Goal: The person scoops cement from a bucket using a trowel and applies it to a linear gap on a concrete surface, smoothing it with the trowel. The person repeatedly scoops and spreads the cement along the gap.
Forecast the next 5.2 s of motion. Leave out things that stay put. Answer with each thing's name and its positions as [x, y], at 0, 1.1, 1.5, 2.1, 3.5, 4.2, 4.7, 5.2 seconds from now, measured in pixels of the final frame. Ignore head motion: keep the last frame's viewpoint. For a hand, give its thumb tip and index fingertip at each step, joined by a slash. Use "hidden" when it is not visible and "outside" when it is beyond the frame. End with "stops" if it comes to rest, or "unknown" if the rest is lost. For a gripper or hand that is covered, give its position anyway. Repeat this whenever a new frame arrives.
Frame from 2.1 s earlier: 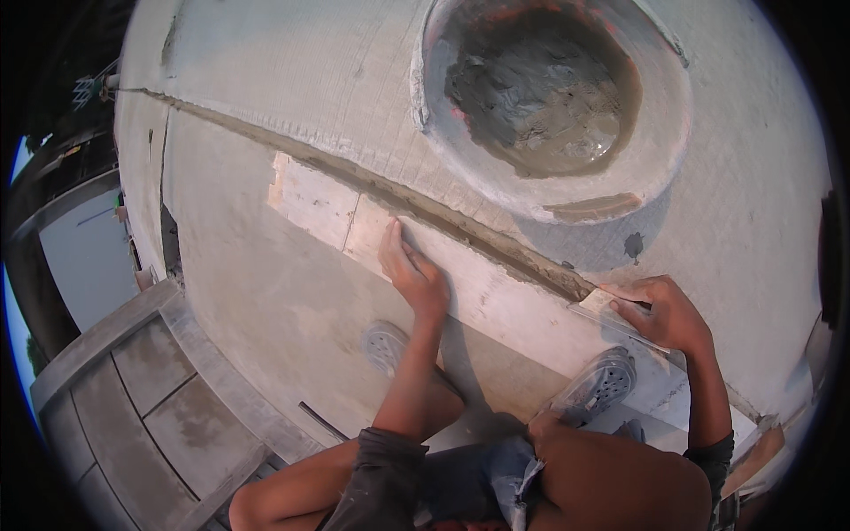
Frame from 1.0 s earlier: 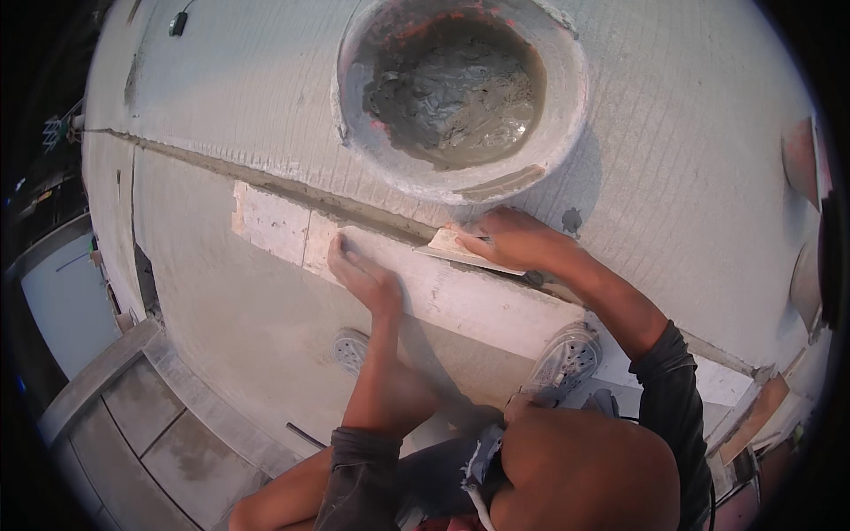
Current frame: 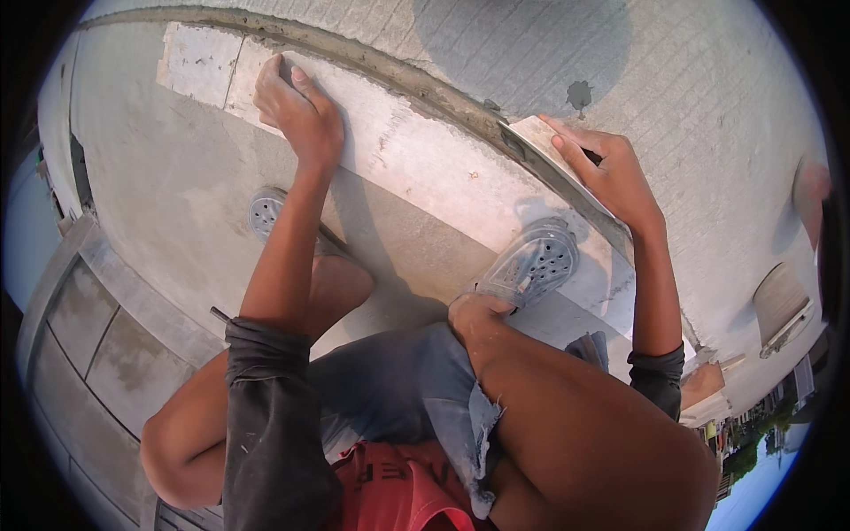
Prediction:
flat steel trowel with wooden handle: [551, 153] [540, 144] [584, 193] [552, 175] [533, 186] [387, 71] [470, 120] [566, 196]
right hand: [554, 139]/[545, 120] [545, 139]/[536, 115] [591, 181]/[579, 163] [558, 166]/[549, 150] [551, 184]/[547, 166] [388, 60]/[398, 44] [476, 115]/[477, 100] [573, 198]/[573, 184]

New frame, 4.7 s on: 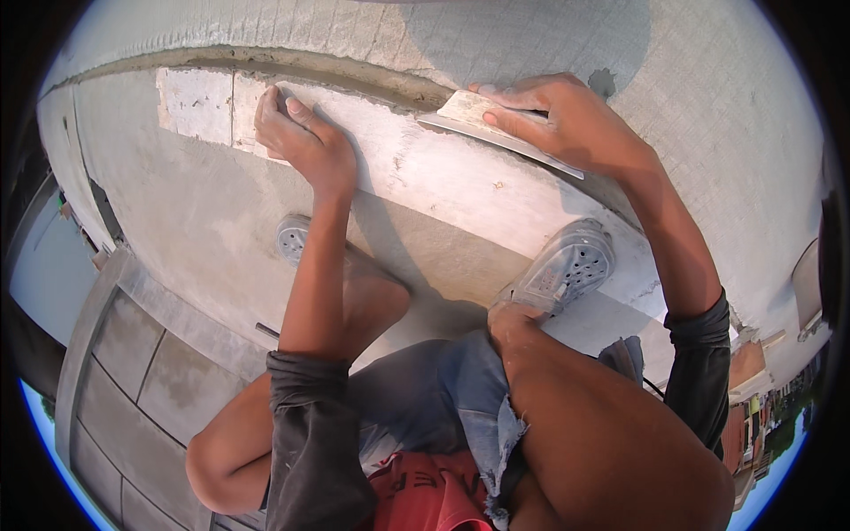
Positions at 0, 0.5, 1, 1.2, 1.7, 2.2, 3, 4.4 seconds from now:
flat steel trowel with wooden handle: [485, 123] [596, 193] [690, 260] [677, 242] [686, 82] [596, 84] [579, 106] [738, 374]
cement-crusted bucket with wire handle: outside outside outside outside [614, 27] [617, 46] [635, 38] outside
left hand: [296, 101]/[277, 87] [288, 102]/[269, 90] [182, 42]/[229, 2] outside [544, 54]/outside [560, 159]/[504, 39] [459, 190]/outside unknown
right hand: [490, 120]/[490, 99] [604, 196]/[602, 177] [699, 252]/[690, 237] [693, 216]/[679, 209] [715, 80]/[693, 39] [611, 64]/[604, 61] [588, 65]/[554, 34] [741, 382]/[750, 349]

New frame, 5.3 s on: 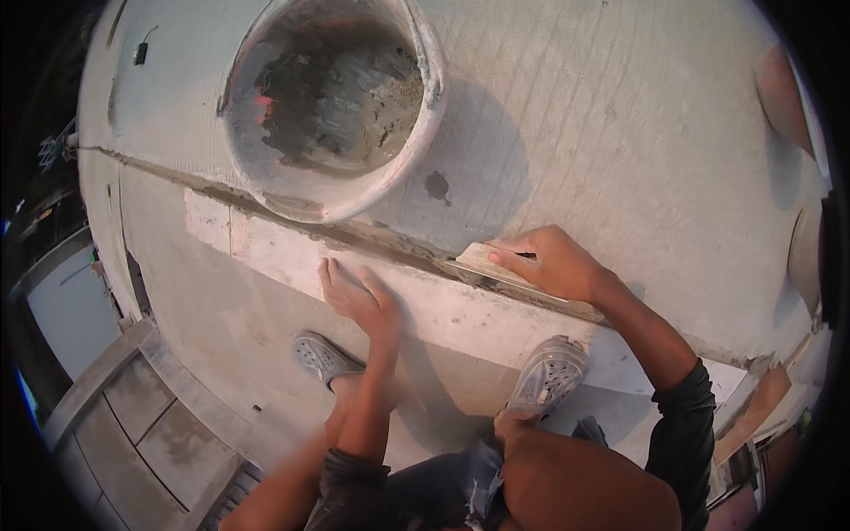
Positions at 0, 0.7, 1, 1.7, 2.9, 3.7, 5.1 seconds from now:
flat steel trowel with wooden handle: [494, 268] [552, 283] [518, 286] [523, 263] [509, 260] [490, 258] [441, 252]
left hand: [356, 268]/[324, 257] [366, 261]/[331, 246] [364, 259]/[330, 245] [368, 256]/[334, 242] [373, 250]/[342, 234] [373, 250]/[342, 235] [366, 258]/[337, 239]
right hand: [495, 258]/[494, 247] [540, 273]/[532, 259] [528, 285]/[532, 273] [525, 257]/[517, 235] [518, 276]/[506, 228] [512, 278]/[498, 244] [472, 278]/[456, 235]

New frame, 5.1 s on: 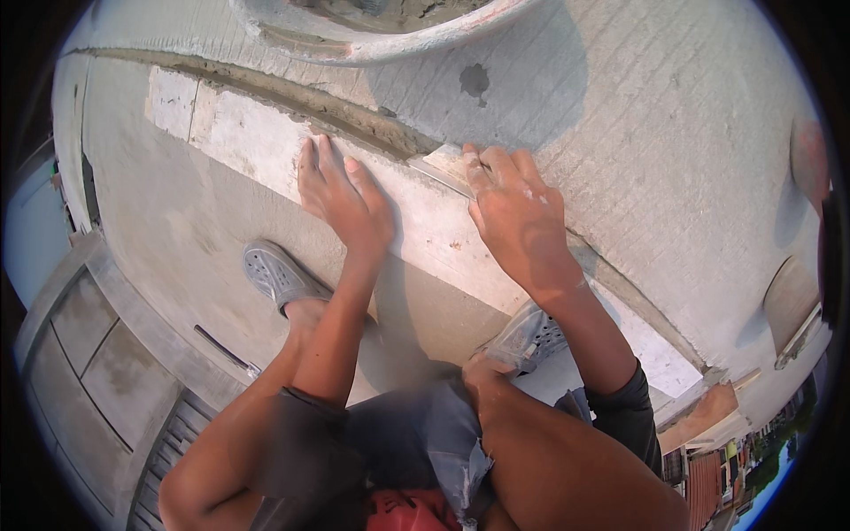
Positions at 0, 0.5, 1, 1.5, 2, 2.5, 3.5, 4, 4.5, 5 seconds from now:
flat steel trowel with wooden handle: [449, 170] [549, 229] [553, 250] [465, 176] [527, 199] [492, 208] [453, 179] [606, 296] [653, 247] [661, 176]
cement-crusted bucket with wire handle: [379, 19] [379, 19] [379, 19] [379, 19] [379, 19] [379, 19] [379, 19] [379, 19] [379, 19] outside
left hand: [354, 163]/[322, 136] [346, 164]/[315, 141] [345, 163]/[315, 140] [351, 162]/[318, 137] [345, 164]/[313, 141] [350, 165]/[317, 140] [352, 162]/[320, 137] [341, 164]/[312, 139] [189, 19]/outside outside
right hand: [480, 206]/[473, 154] [567, 259]/[570, 212] [578, 284]/[577, 232] [498, 212]/[490, 158] [539, 234]/[537, 180] [517, 238]/[510, 176] [491, 210]/[473, 161] [624, 324]/[625, 280] [665, 269]/[648, 242] [726, 189]/[668, 129]

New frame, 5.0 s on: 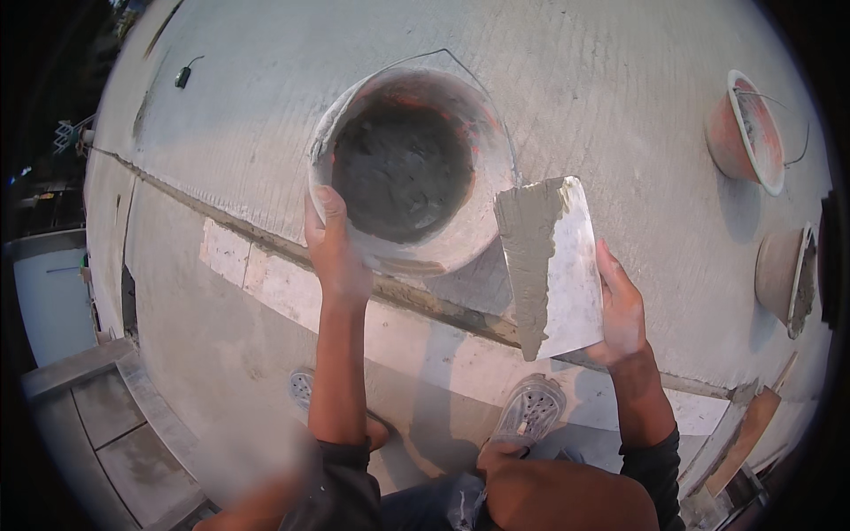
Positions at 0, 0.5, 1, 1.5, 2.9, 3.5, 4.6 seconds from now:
flat steel trowel with wooden handle: [550, 265] [493, 211] [553, 345] [517, 280] [486, 322] [443, 316] [465, 315]
cement-crusted bucket with wire handle: [409, 170] [428, 165] [417, 164] [445, 176] [374, 205] stops
left hand: [314, 185]/[330, 157] [343, 178]/[366, 160] [330, 170]/[350, 149] [409, 180]/[400, 143] [343, 316]/[325, 327] [344, 298]/[316, 280] [324, 298]/[299, 282]
right hand: [595, 248]/[552, 232] [499, 212]/[522, 173] [560, 337]/[563, 308] [512, 256]/[506, 244] [481, 301]/[475, 296] [448, 317]/[447, 300] [462, 306]/[455, 291]

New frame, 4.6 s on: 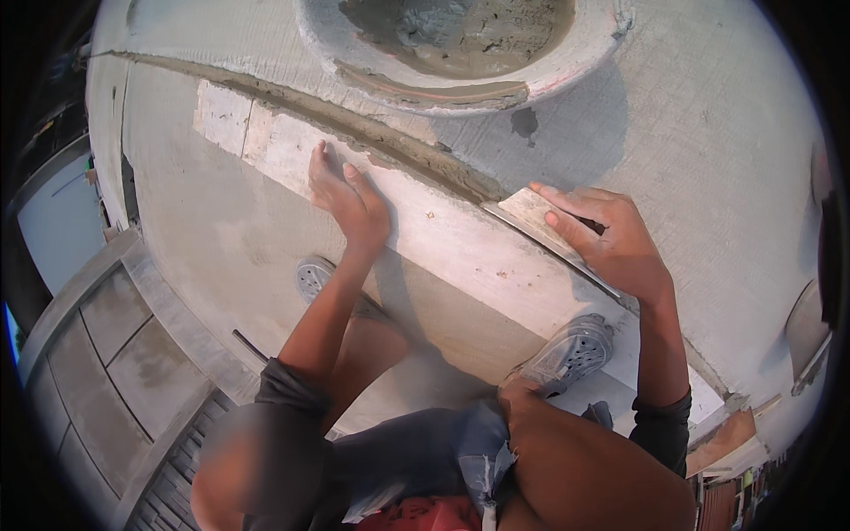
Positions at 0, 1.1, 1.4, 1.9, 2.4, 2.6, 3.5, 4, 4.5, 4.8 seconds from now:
flat steel trowel with wooden handle: [545, 228] [471, 181] [495, 206] [599, 266] [537, 225] [535, 211] [652, 310] [565, 246] [551, 253] [553, 219]
right hand: [545, 217]/[535, 190] [475, 172]/[484, 160] [501, 202]/[515, 194] [599, 257]/[593, 237] [533, 213]/[536, 202] [536, 201]/[535, 187] [652, 304]/[650, 291] [567, 227]/[554, 208] [567, 249]/[559, 223] [563, 212]/[557, 186]

